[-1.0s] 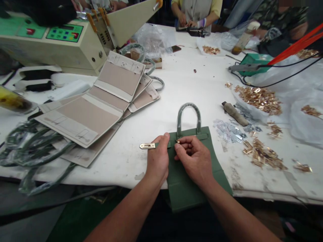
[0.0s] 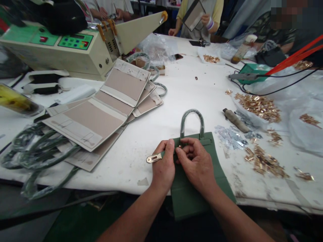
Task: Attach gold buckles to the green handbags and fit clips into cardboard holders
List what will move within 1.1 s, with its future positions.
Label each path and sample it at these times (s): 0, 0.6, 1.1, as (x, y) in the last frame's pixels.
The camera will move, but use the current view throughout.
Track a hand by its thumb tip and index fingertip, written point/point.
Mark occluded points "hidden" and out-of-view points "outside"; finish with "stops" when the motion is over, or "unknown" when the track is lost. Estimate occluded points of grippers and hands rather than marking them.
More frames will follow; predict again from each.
green handbag panel with beige lining: (198, 175) (202, 183) (187, 173)
gold strap buckle: (180, 147) (178, 145) (171, 138)
left hand: (173, 141)/(176, 150) (173, 141)/(176, 147) (171, 130)/(169, 133)
right hand: (178, 149)/(181, 144) (178, 148)/(176, 151) (238, 165)/(233, 163)

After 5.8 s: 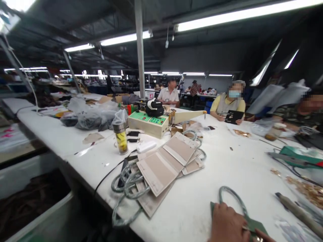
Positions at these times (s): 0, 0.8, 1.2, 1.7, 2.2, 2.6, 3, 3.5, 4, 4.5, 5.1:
green handbag panel with beige lining: (240, 232) outside outside outside outside outside outside outside outside outside outside
gold strap buckle: hidden hidden hidden hidden hidden hidden hidden hidden hidden (235, 223) (244, 227)
gold strap buckle: hidden hidden hidden hidden hidden (278, 230) outside outside outside outside outside
left hand: (250, 236)/(246, 226) (253, 226)/(259, 224) (279, 232)/(277, 229) (266, 206)/(266, 211) (261, 230)/(249, 212) (268, 241)/(253, 222) outside/(269, 230) outside/(282, 239) (288, 241)/(278, 232) (246, 235)/(231, 203) (251, 219)/(227, 197)

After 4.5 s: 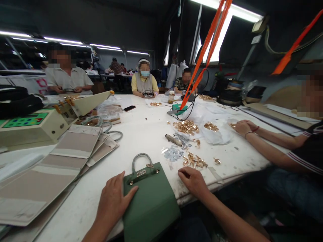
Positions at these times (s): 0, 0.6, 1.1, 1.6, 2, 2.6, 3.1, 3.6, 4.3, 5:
gold strap buckle: (155, 171) (155, 171) (159, 174) (159, 172) (151, 180) (151, 175) stops
left hand: (137, 184)/(129, 170) (135, 173)/(128, 167) (134, 173)/(136, 175) (135, 174)/(142, 178) (133, 175)/(142, 176) (133, 176)/(140, 178) (133, 177)/(141, 178) (135, 176)/(140, 179) stops
right hand: (179, 172)/(178, 175) (220, 163)/(216, 159) (217, 164)/(217, 158) (202, 171)/(203, 165) (146, 185)/(146, 176) (150, 176)/(145, 174) (150, 178)/(145, 177) (151, 177)/(145, 176) (152, 177)/(146, 176) (151, 181)/(148, 180)

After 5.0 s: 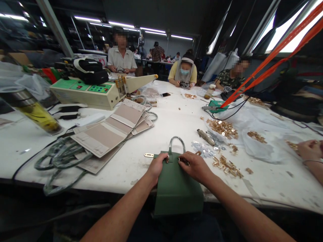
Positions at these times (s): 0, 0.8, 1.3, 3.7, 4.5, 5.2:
green handbag panel with beige lining: (179, 183) (179, 185) (179, 186) (195, 212) (134, 188) (135, 186)
left hand: (168, 155)/(171, 158) (169, 154)/(170, 158) (170, 155)/(169, 159) (142, 208)/(152, 192) (175, 160)/(171, 163) (179, 169)/(182, 160)

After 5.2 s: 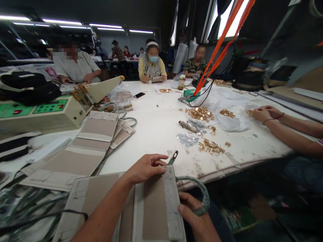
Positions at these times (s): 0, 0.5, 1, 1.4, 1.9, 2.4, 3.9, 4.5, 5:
green handbag panel with beige lining: (124, 212) (125, 205) (123, 215) (123, 210) stops
left hand: (168, 171)/(170, 160) (165, 180)/(169, 176) (168, 193)/(168, 175) (170, 196)/(170, 174) (169, 193)/(171, 174) (167, 193)/(169, 174) (171, 197)/(168, 175) stops
right hand: (180, 206)/(175, 196) (184, 200)/(178, 196) (182, 193)/(177, 185) (179, 184)/(173, 174) (177, 182)/(172, 172) (186, 159)/(184, 156) (176, 176)/(173, 178) stops

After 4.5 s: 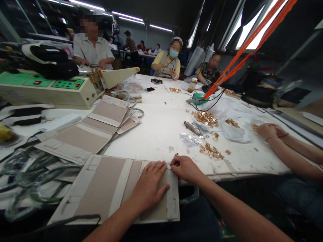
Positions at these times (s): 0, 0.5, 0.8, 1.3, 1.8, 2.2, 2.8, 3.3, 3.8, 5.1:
square silver backing clip: hidden hidden hidden hidden (197, 141) (184, 161) (171, 188) stops
tape-wrapped hand tool: (192, 128) (192, 128) (192, 128) (192, 128) (192, 128) (192, 128) (192, 128) (192, 128) (192, 128) (182, 164)
left hand: (166, 185)/(168, 165) (167, 186)/(167, 165) (166, 186)/(168, 165) (165, 184)/(168, 165) (164, 184)/(167, 165) (167, 187)/(168, 166) (166, 187)/(169, 168) (169, 191)/(169, 168) (165, 192)/(167, 165) (169, 195)/(169, 166)
right hand: (175, 167)/(172, 169) (174, 168)/(172, 169) (174, 170)/(172, 170) (200, 142)/(197, 140) (199, 140)/(199, 140) (186, 158)/(187, 159) (172, 186)/(174, 189) (172, 187)/(173, 188) (191, 138)/(190, 136) (190, 149)/(189, 158)

